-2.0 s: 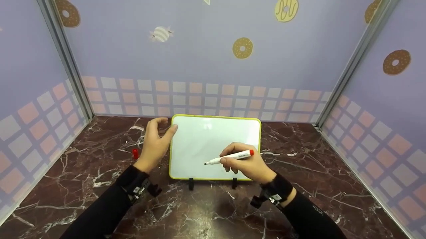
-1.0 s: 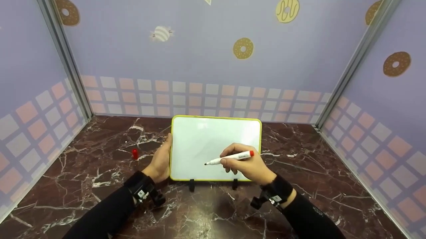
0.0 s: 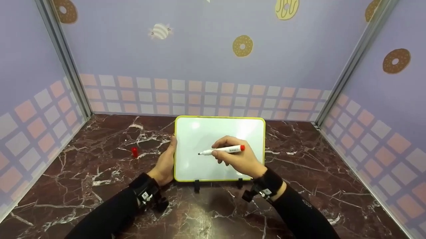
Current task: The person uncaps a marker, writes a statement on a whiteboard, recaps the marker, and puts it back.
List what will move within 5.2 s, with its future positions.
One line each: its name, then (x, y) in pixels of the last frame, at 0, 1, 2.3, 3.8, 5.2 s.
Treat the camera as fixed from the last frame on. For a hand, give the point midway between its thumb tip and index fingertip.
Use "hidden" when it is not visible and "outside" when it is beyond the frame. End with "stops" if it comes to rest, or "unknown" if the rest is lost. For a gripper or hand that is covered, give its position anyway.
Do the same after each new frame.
white marker with red end: (222, 151) (210, 142) (203, 145) (202, 151) (201, 156)
right hand: (211, 148) (200, 139) (193, 142) (192, 149) (191, 155)

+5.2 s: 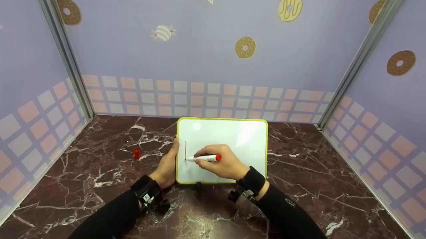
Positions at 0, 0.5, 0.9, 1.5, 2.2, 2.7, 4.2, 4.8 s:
white marker with red end: (204, 158) (205, 153) (205, 153) (205, 153) (208, 151) (209, 151) (211, 150) (213, 146)
right hand: (193, 157) (195, 151) (195, 150) (195, 150) (197, 149) (198, 149) (201, 147) (202, 143)

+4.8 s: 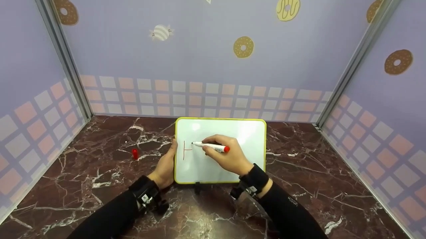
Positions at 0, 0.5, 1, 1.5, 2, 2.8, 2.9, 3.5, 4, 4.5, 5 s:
white marker with red end: (211, 146) (210, 146) (211, 146) (211, 149) (211, 150) (208, 154) (208, 155) (208, 156) (210, 153) (214, 150) (215, 150)
right hand: (200, 143) (200, 143) (200, 144) (200, 146) (200, 148) (198, 153) (198, 153) (198, 154) (200, 151) (204, 148) (204, 148)

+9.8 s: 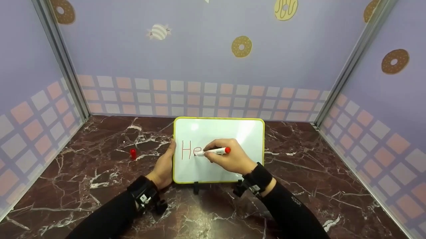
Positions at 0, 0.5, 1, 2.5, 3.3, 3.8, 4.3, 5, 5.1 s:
white marker with red end: (212, 152) (214, 152) (216, 150) (224, 146) (223, 146) (223, 147) (222, 148) (221, 152) (221, 152)
right hand: (202, 151) (204, 150) (206, 149) (213, 143) (212, 143) (212, 144) (212, 146) (211, 151) (211, 151)

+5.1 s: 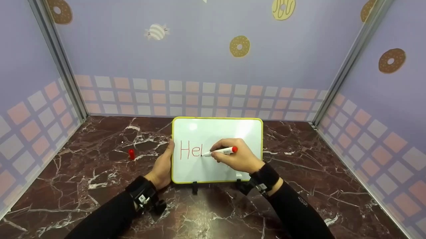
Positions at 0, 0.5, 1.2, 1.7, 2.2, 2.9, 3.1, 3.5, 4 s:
white marker with red end: (220, 152) (220, 153) (223, 146) (225, 145) (224, 145) (223, 148) (223, 149) stops
right hand: (209, 151) (209, 152) (213, 144) (213, 142) (213, 142) (212, 147) (212, 148) stops

